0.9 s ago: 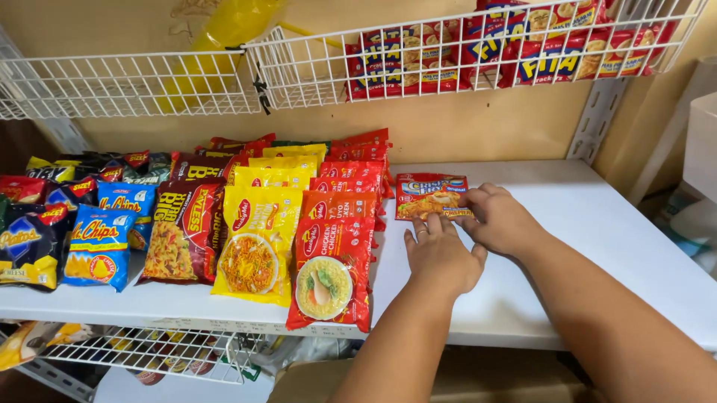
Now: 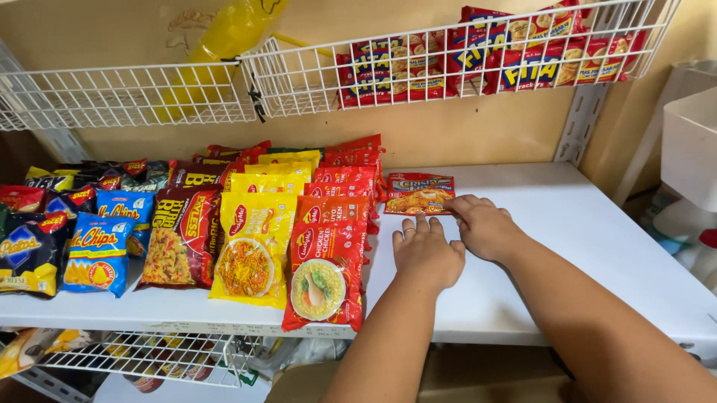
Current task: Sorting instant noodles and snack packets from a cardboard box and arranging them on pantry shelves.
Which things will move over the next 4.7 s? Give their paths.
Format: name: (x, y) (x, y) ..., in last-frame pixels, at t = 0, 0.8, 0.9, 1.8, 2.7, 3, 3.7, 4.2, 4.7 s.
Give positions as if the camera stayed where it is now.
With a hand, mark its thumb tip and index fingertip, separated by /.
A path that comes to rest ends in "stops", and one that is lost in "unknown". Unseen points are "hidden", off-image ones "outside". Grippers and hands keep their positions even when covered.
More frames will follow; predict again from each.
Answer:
left hand: (456, 242)/(429, 218) (454, 241)/(429, 217) (454, 241)/(429, 217) (449, 247)/(443, 240) (435, 351)/(434, 339) outside outside outside outside
right hand: (460, 220)/(448, 201) (461, 222)/(446, 203) (462, 222)/(447, 203) (466, 231)/(464, 222) (504, 328)/(505, 321) (526, 394)/(520, 383) outside outside outside

